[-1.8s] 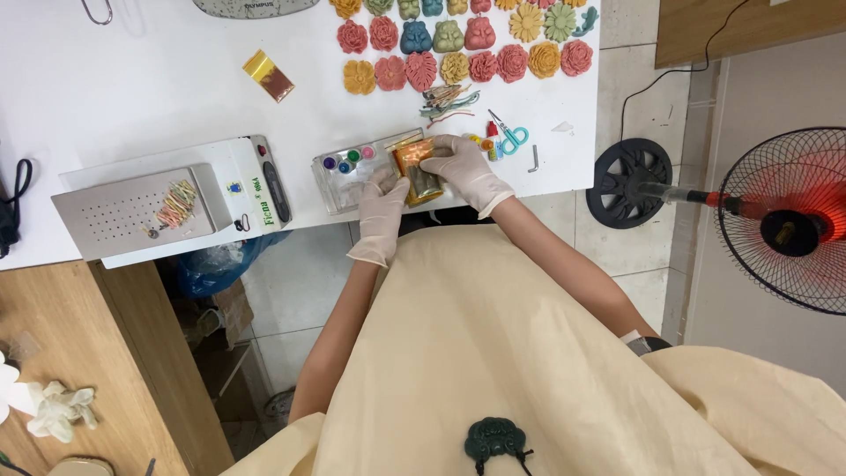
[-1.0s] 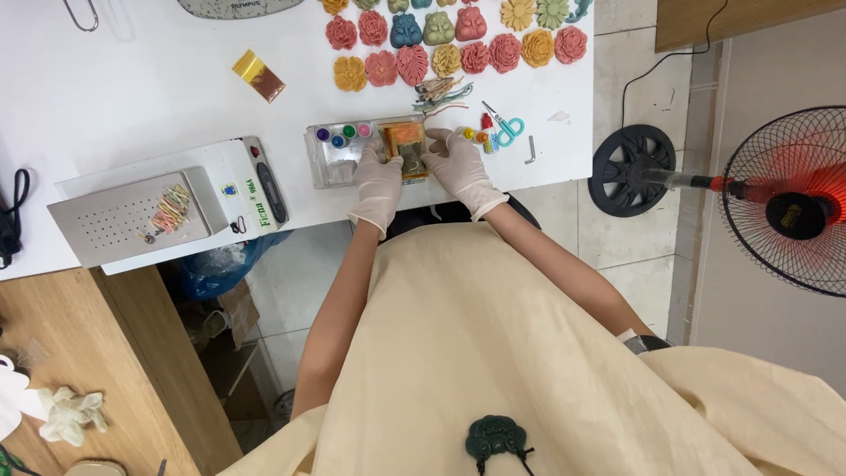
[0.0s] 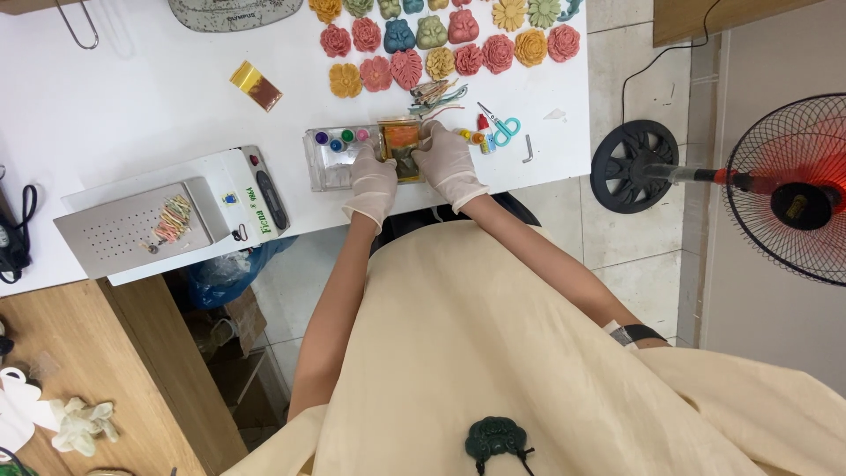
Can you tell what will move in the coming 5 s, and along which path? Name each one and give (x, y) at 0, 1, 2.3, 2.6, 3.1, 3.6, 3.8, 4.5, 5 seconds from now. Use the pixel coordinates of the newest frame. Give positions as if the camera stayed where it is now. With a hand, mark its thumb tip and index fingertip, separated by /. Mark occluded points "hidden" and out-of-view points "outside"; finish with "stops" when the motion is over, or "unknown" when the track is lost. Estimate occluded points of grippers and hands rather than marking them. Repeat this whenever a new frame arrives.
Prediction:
pair of yellow and orange dye bottles: (472, 136) (472, 136) (472, 136) (472, 136) (472, 136) (472, 136) (472, 136) (455, 136) (399, 147)
left hand: (390, 159)/(375, 137) (404, 167)/(388, 148) (395, 176)/(384, 165) (365, 172)/(362, 163) (366, 166)/(365, 157) (385, 163)/(384, 155) (385, 165)/(383, 160) (321, 182)/(296, 168) (341, 191)/(311, 172)
right hand: (416, 153)/(423, 135) (440, 171)/(435, 140) (432, 174)/(429, 146) (411, 167)/(407, 146) (414, 178)/(407, 156) (442, 187)/(438, 167) (482, 162)/(481, 127) (444, 149)/(440, 138) (338, 173)/(330, 162)

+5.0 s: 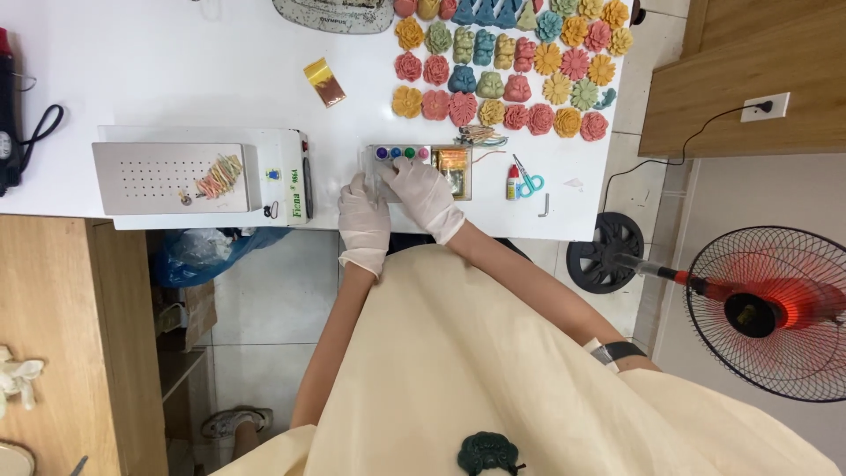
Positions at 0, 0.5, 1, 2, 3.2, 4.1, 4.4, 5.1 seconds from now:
clear plastic box: (418, 173) (421, 176) (427, 179) (416, 181) (413, 191) (409, 192) (406, 192) (412, 189)
pair of yellow and orange dye bottles: (457, 173) (399, 162) stops
pink-capped dye bottle: (423, 153) (423, 153) (423, 153) (423, 153) (423, 153) hidden hidden (431, 187)
small white plastic bag: (395, 193) (395, 193) (408, 195) (386, 193) (480, 211) (490, 208) stops
left hand: (382, 200)/(361, 175) (393, 184)/(361, 142) (396, 186)/(369, 142) (368, 201)/(355, 189) (374, 171)/(397, 137) (381, 171)/(383, 149) (381, 170)/(382, 139) (397, 167)/(383, 135)
right hand: (390, 183)/(387, 171) (415, 198)/(418, 188) (419, 197)/(416, 186) (382, 198)/(399, 191) (483, 216)/(491, 204) (412, 170)/(419, 157) (395, 163)/(396, 149) (430, 195)/(445, 185)

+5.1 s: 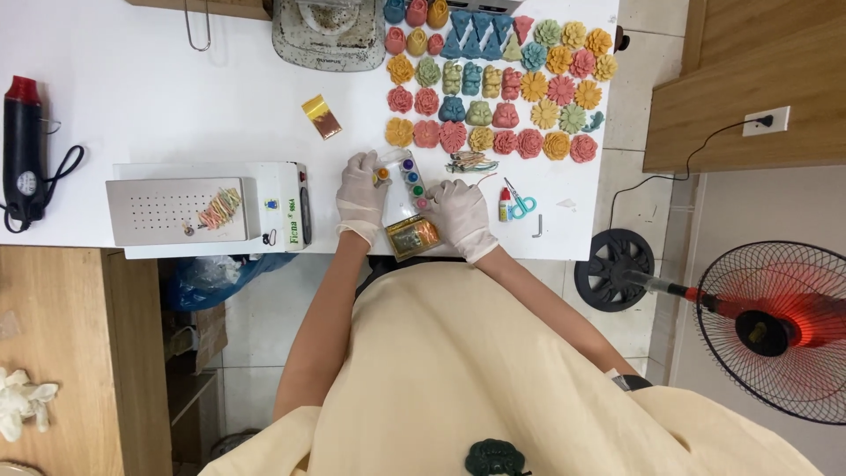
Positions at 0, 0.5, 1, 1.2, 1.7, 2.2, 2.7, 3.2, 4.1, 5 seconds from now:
pink-capped dye bottle: (422, 202) (410, 201) (389, 170) (398, 171) stops
red-capped dye bottle: (504, 202) (504, 202) (504, 202) (504, 202) (506, 201) (447, 201) (420, 193) (420, 196) (426, 196) (431, 199)
left hand: (387, 184)/(373, 154) (386, 190)/(358, 148) (390, 190)/(354, 148) (396, 181)/(359, 138) (400, 182)/(375, 137) (399, 184)/(353, 139) (399, 181)/(379, 145) (398, 179)/(381, 150) (398, 177)/(386, 146) (389, 224)/(359, 169)
right hand: (419, 210)/(433, 200) (414, 207)/(416, 199) (394, 174)/(396, 161) (396, 176)/(401, 147) (497, 210)/(511, 200) (440, 203)/(445, 185) (414, 203)/(419, 156) (414, 205)/(419, 155) (419, 203)/(428, 159) (422, 201)/(424, 182)

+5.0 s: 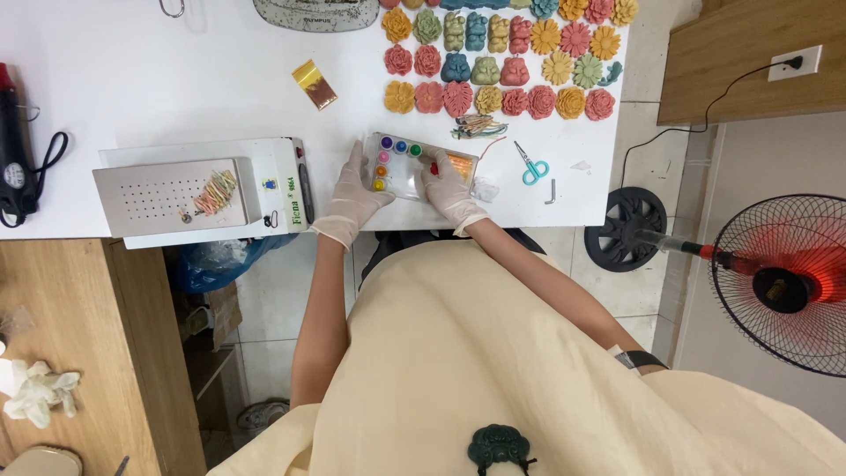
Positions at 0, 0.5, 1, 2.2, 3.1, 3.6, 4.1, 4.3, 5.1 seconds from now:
red-capped dye bottle: (434, 168) (423, 175) (412, 165) (401, 164) stops
small white plastic bag: (485, 190) (485, 190) (485, 190) (485, 190) (488, 182) (474, 186) (431, 178) (411, 181) (402, 182)
left hand: (390, 198)/(355, 141) (388, 201)/(356, 146) (386, 200)/(354, 148) (396, 194)/(351, 146) (394, 179)/(362, 125) (420, 163)/(363, 118) (397, 184)/(339, 142) (392, 193)/(352, 171) (389, 191)/(363, 173)
right hand: (424, 171)/(425, 150) (415, 180)/(408, 170) (400, 168)/(407, 151) (411, 177)/(413, 156) (482, 181)/(492, 177) (464, 196)/(474, 181) (432, 188)/(429, 170) (415, 188)/(414, 177) (406, 186)/(408, 174)

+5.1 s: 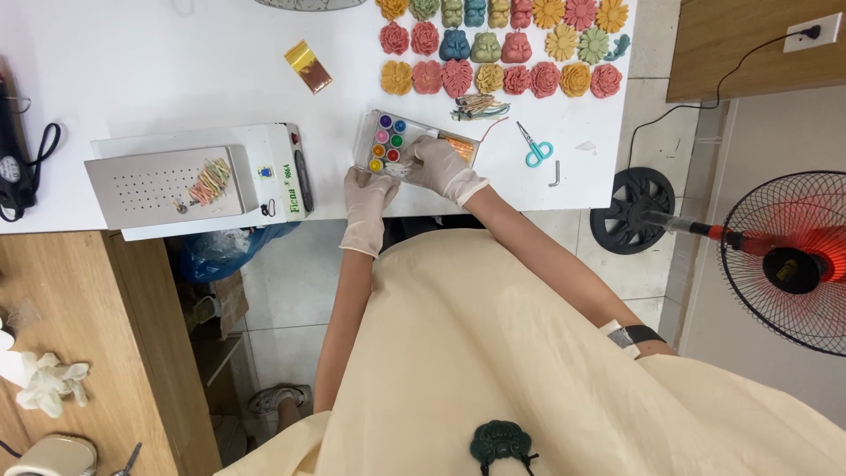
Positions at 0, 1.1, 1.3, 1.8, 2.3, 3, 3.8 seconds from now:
clear plastic box: (416, 151) (418, 150) (419, 150) (416, 149) (418, 149) (412, 158) (391, 155)
small white plastic bag: (398, 169) (402, 170) (398, 170) (397, 167) (374, 153) stops
left hand: (388, 179)/(362, 161) (388, 166)/(347, 131) (378, 174)/(348, 136) (371, 175)/(345, 165) (397, 173)/(379, 162) (388, 155)/(336, 143) (380, 203)/(334, 196)
right hand: (405, 173)/(407, 160) (412, 161)/(405, 162) (410, 160)/(411, 164) (412, 166)/(410, 164) (446, 159)/(439, 147) (524, 150)/(526, 129) (490, 127)/(497, 99)

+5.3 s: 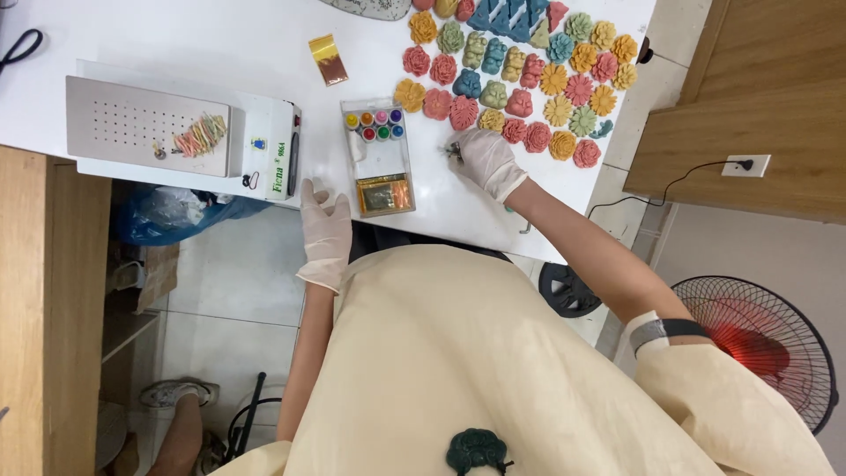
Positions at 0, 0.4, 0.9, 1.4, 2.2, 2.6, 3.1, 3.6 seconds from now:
bundle of colored wick scraps: (455, 153) (370, 167) (374, 157) (399, 165) stops
left hand: (344, 199)/(308, 181) (340, 200)/(304, 180) (344, 198)/(309, 174) (392, 171)/(388, 149) (374, 159)/(379, 154) (383, 164)/(375, 161) (389, 164)/(383, 144) (394, 167)/(379, 146)
right hand: (455, 155)/(461, 146) (382, 173)/(375, 156) (391, 163)/(386, 150) (425, 179)/(429, 164) (424, 166)/(422, 164) (420, 164)/(420, 166) (427, 174)/(431, 171) (445, 191)/(446, 187)

